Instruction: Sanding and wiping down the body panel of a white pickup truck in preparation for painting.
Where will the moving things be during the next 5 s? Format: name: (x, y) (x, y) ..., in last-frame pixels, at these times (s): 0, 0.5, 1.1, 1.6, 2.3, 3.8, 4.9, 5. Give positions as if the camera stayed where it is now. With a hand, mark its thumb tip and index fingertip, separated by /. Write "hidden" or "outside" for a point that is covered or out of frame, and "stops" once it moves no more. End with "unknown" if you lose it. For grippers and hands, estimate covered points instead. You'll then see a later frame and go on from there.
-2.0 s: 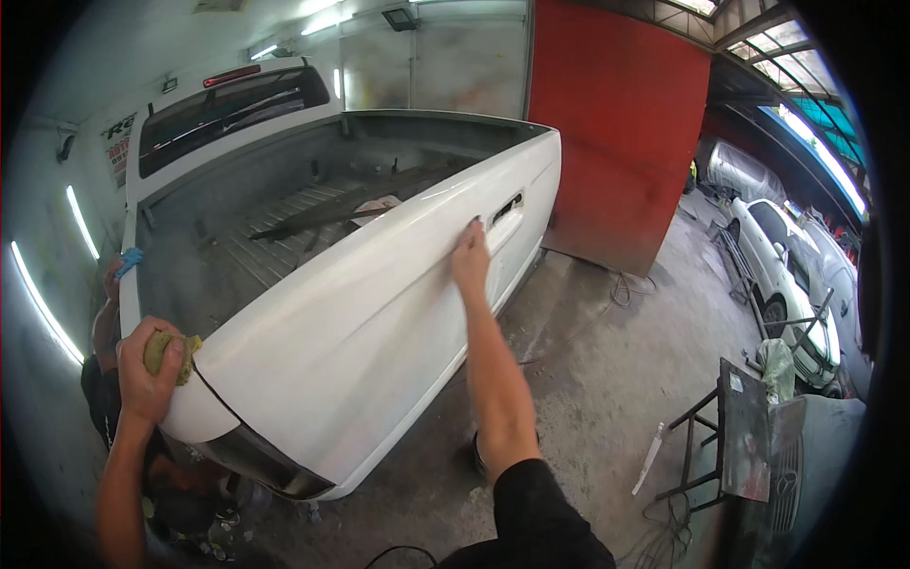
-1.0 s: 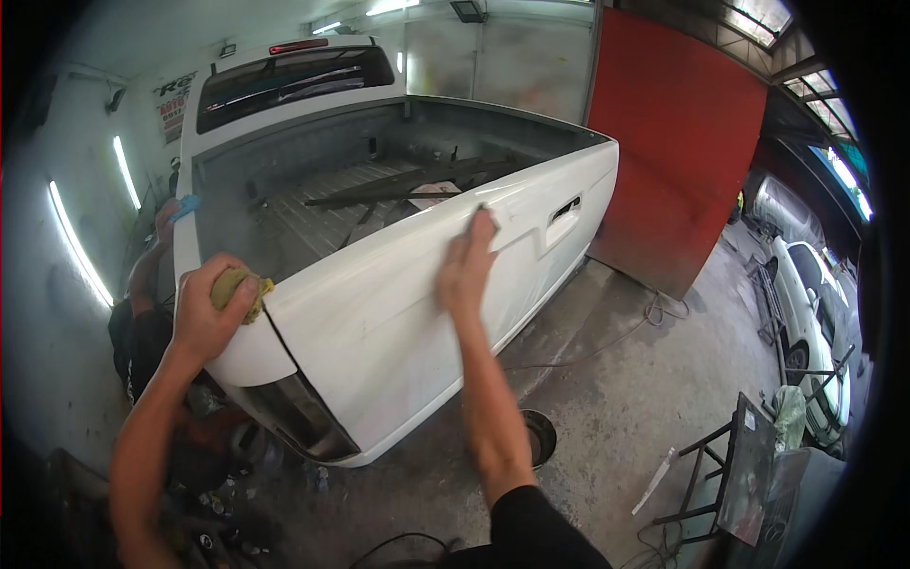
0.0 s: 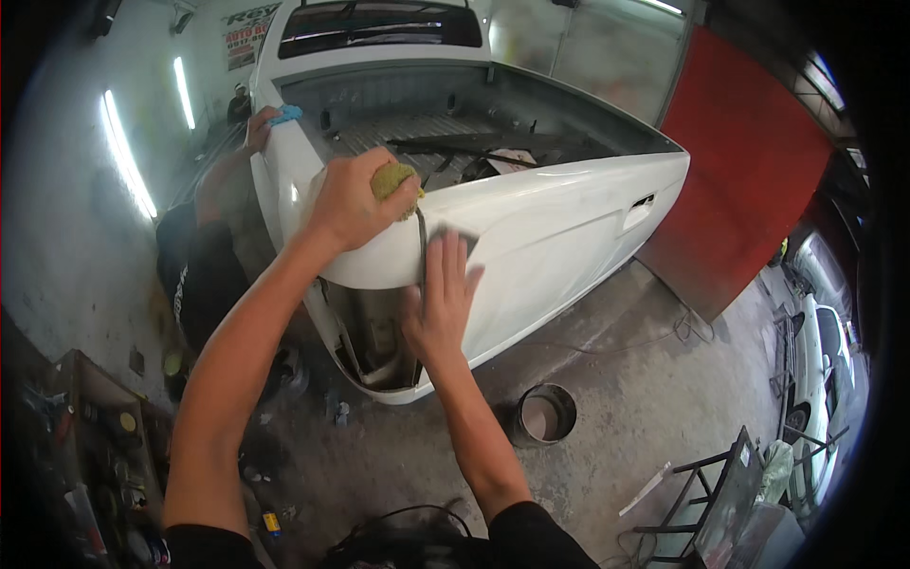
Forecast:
yellow-green cloth: (395, 184) (397, 181) (378, 189) (337, 196) (332, 196) (518, 435) (555, 350) (568, 322)
small dark sandpaper piece: (454, 242) (443, 304) (576, 214) (614, 207) (473, 213) (527, 443) (548, 456) (550, 464)
left hand: (413, 181)/(395, 179) (417, 182)/(397, 180) (397, 186)/(381, 183) (351, 186)/(341, 186) (342, 189)/(335, 186) (512, 444)/(521, 429) (556, 348)/(554, 345) (567, 326)/(569, 318)
right hand: (410, 294)/(434, 252) (410, 320)/(437, 284) (550, 231)/(565, 212) (600, 210)/(605, 201) (438, 245)/(475, 202) (526, 438)/(527, 443) (558, 450)/(550, 453) (558, 457)/(550, 460)

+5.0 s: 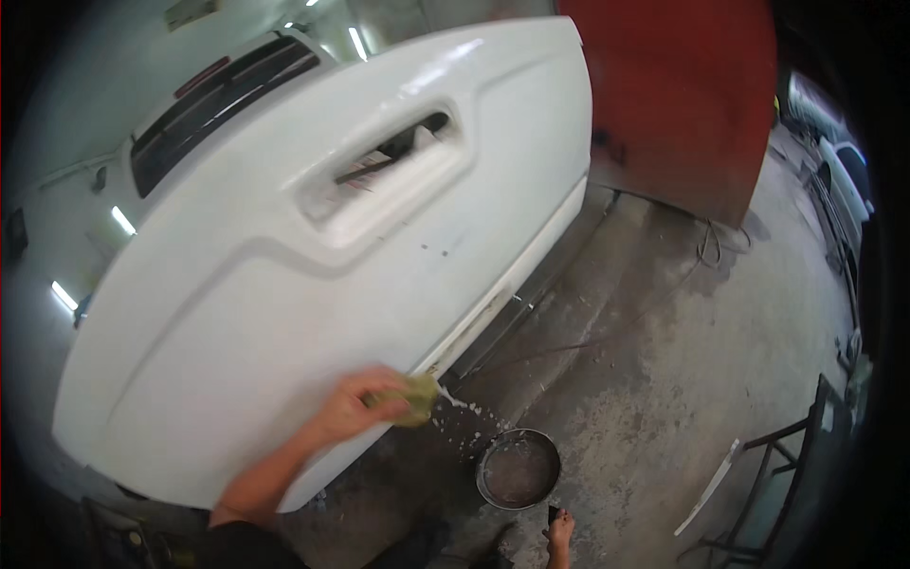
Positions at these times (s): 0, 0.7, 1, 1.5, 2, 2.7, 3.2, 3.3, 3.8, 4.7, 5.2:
yellow-green cloth: (407, 400) (313, 161) (174, 311) (91, 397) (83, 400) (82, 402) (81, 403) (82, 402) (82, 407) (78, 394) (88, 370)
small dark sandpaper piece: (553, 516) (529, 519) (517, 521) (193, 368) (300, 161) (354, 207) (424, 219) (419, 225) (413, 236) (163, 393) (147, 405)
left hand: (404, 406)/(408, 391) (334, 203)/(342, 152) (195, 345)/(194, 305) (105, 419)/(89, 389) (95, 415)/(78, 374) (87, 415)/(77, 376) (86, 417)/(74, 377) (86, 416)/(73, 377) (88, 420)/(75, 379) (91, 406)/(74, 369) (90, 381)/(83, 354)
right hand: (561, 507)/(556, 509) (567, 547)/(572, 550) (525, 519)/(527, 518) (197, 408)/(195, 373) (255, 207)/(292, 158) (318, 238)/(361, 209) (386, 233)/(424, 218) (383, 244)/(419, 229) (397, 245)/(426, 220) (187, 422)/(157, 384) (158, 432)/(140, 401)

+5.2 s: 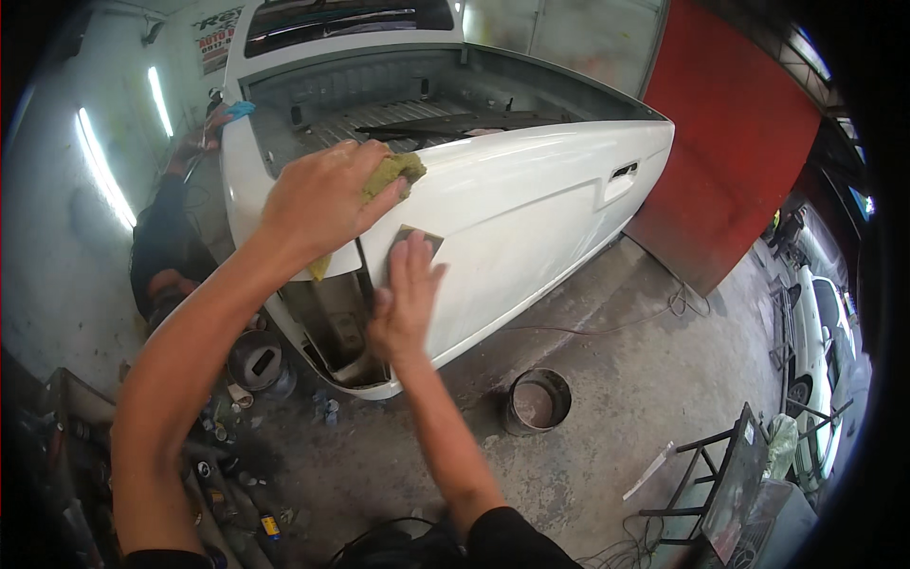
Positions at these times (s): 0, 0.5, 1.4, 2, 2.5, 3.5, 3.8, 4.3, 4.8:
yellow-green cloth: (390, 174) (390, 164) (376, 149) (362, 147) (452, 141) (358, 231) (377, 138) (349, 124) (339, 111)
small dark sandpaper piece: (417, 243) (406, 307) (403, 355) (393, 372) (447, 386) (424, 318) (410, 363) (387, 339) (372, 335)
left hand: (394, 187)/(384, 153) (395, 172)/(374, 153) (392, 156)/(370, 135) (386, 160)/(360, 136) (431, 143)/(420, 152) (442, 140)/(407, 154) (405, 155)/(380, 128) (367, 132)/(346, 105) (357, 122)/(337, 101)
right hand: (394, 276)/(417, 235) (370, 331)/(397, 293) (352, 351)/(401, 336) (369, 382)/(396, 368) (442, 399)/(451, 379) (389, 336)/(429, 322) (397, 359)/(418, 354) (353, 344)/(388, 338) (359, 351)/(386, 339)

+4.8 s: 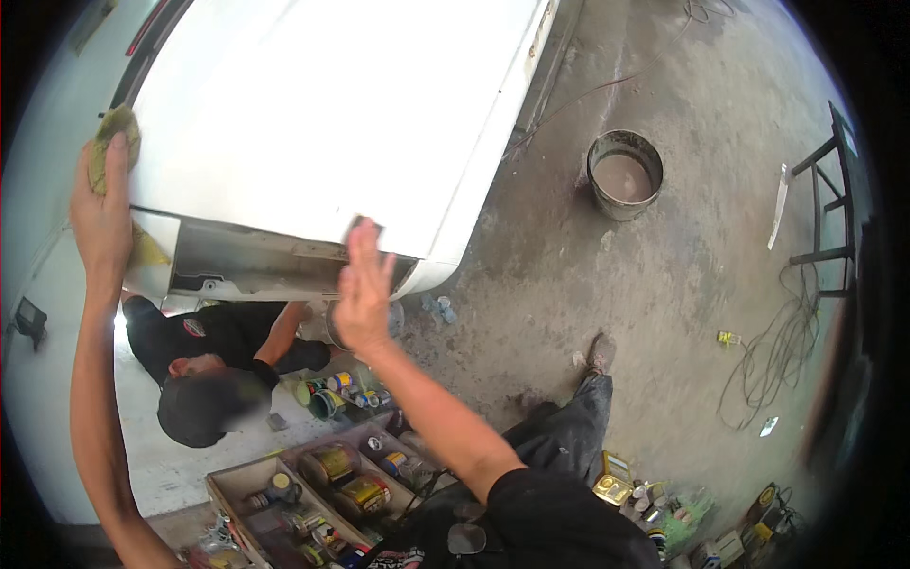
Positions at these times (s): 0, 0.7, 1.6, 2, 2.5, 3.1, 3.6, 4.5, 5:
yellow-green cloth: (114, 144) (113, 145) (124, 143) (124, 134) (134, 130) (134, 138) (135, 130) (136, 124) (139, 132)
small dark sandpaper piece: (363, 232) (413, 247) (401, 187) (397, 138) (411, 101) (355, 224) (391, 164) (403, 98) (325, 209)
left hand: (119, 136)/(116, 137) (124, 142)/(116, 139) (125, 138)/(120, 135) (129, 129)/(125, 128) (141, 125)/(130, 123) (141, 129)/(130, 127) (142, 124)/(132, 123) (144, 119)/(135, 119) (148, 128)/(137, 128)
right hand: (361, 258)/(383, 223) (407, 256)/(425, 233) (378, 234)/(386, 193) (384, 177)/(388, 138) (390, 153)/(397, 112) (355, 246)/(351, 206) (385, 196)/(383, 156) (382, 152)/(392, 108) (336, 270)/(305, 230)

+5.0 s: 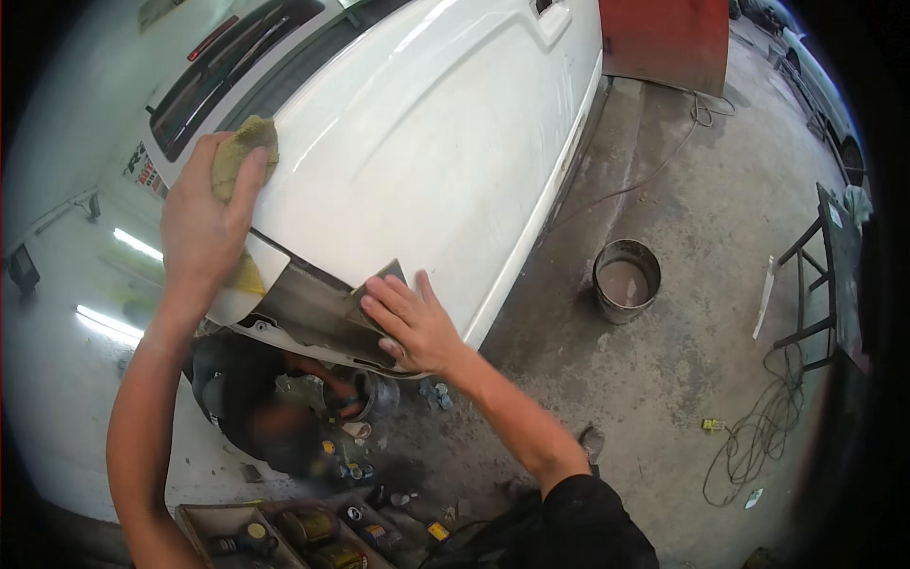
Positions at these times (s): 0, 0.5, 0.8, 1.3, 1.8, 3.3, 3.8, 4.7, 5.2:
yellow-green cloth: (243, 154) (261, 144) (350, 73) (397, 37) (394, 34) (399, 25) (398, 21) (397, 24) (406, 21)
small dark sandpaper piece: (382, 284) (395, 211) (508, 85) (514, 49) (498, 53) (535, 107) (530, 120) (447, 164) (470, 164)
left hand: (260, 156)/(238, 148) (286, 149)/(268, 118) (373, 85)/(345, 53) (420, 45)/(381, 33) (418, 41)/(378, 30) (424, 34)/(384, 25) (426, 32)/(385, 26) (427, 32)/(380, 25) (435, 32)/(385, 20)
right hand: (379, 342)/(364, 299) (371, 262)/(397, 201) (469, 116)/(496, 89) (477, 72)/(502, 55) (457, 84)/(483, 58) (499, 135)/(523, 111) (522, 143)/(528, 123) (435, 211)/(445, 166) (452, 213)/(463, 171)

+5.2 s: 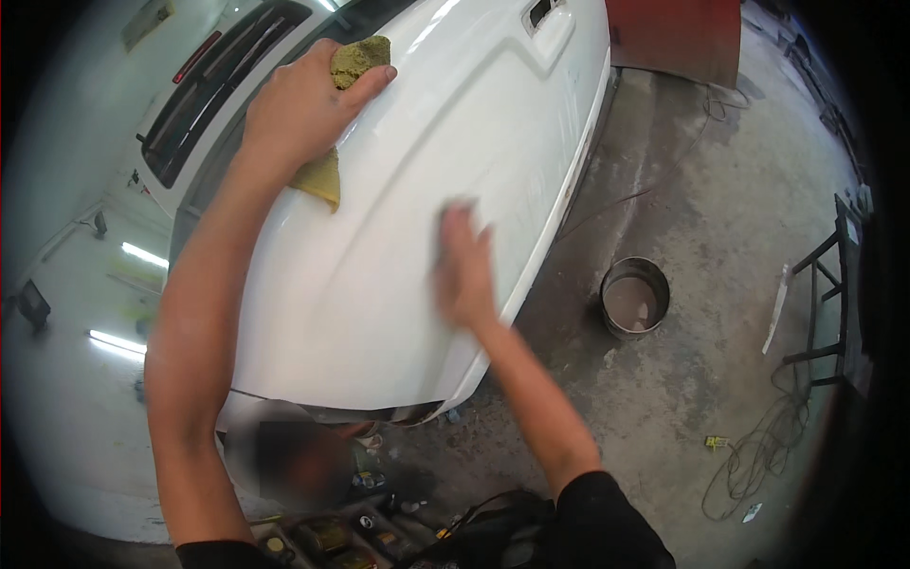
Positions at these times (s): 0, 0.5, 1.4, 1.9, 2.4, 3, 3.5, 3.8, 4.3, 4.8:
yellow-green cloth: (360, 61) (372, 52) (378, 52) (380, 53) (390, 41) (396, 43) (381, 62) (365, 70) (341, 79) (344, 76)
small dark sandpaper piece: (455, 216) (469, 175) (385, 272) (390, 257) (430, 368) (468, 139) (485, 108) (488, 84) (483, 75) (461, 197)
left hand: (394, 75)/(338, 60) (398, 72)/(348, 60) (401, 69)/(348, 63) (409, 70)/(353, 56) (408, 52)/(354, 56) (411, 68)/(357, 55) (400, 79)/(354, 71) (389, 81)/(343, 68) (374, 87)/(329, 75) (377, 84)/(334, 71)
right hand: (438, 271)/(446, 226) (447, 234)/(457, 188) (389, 301)/(373, 262) (390, 302)/(381, 252) (405, 422)/(390, 385) (414, 193)/(441, 144) (439, 139)/(465, 105) (466, 110)/(481, 80) (479, 83)/(503, 72) (439, 234)/(468, 180)

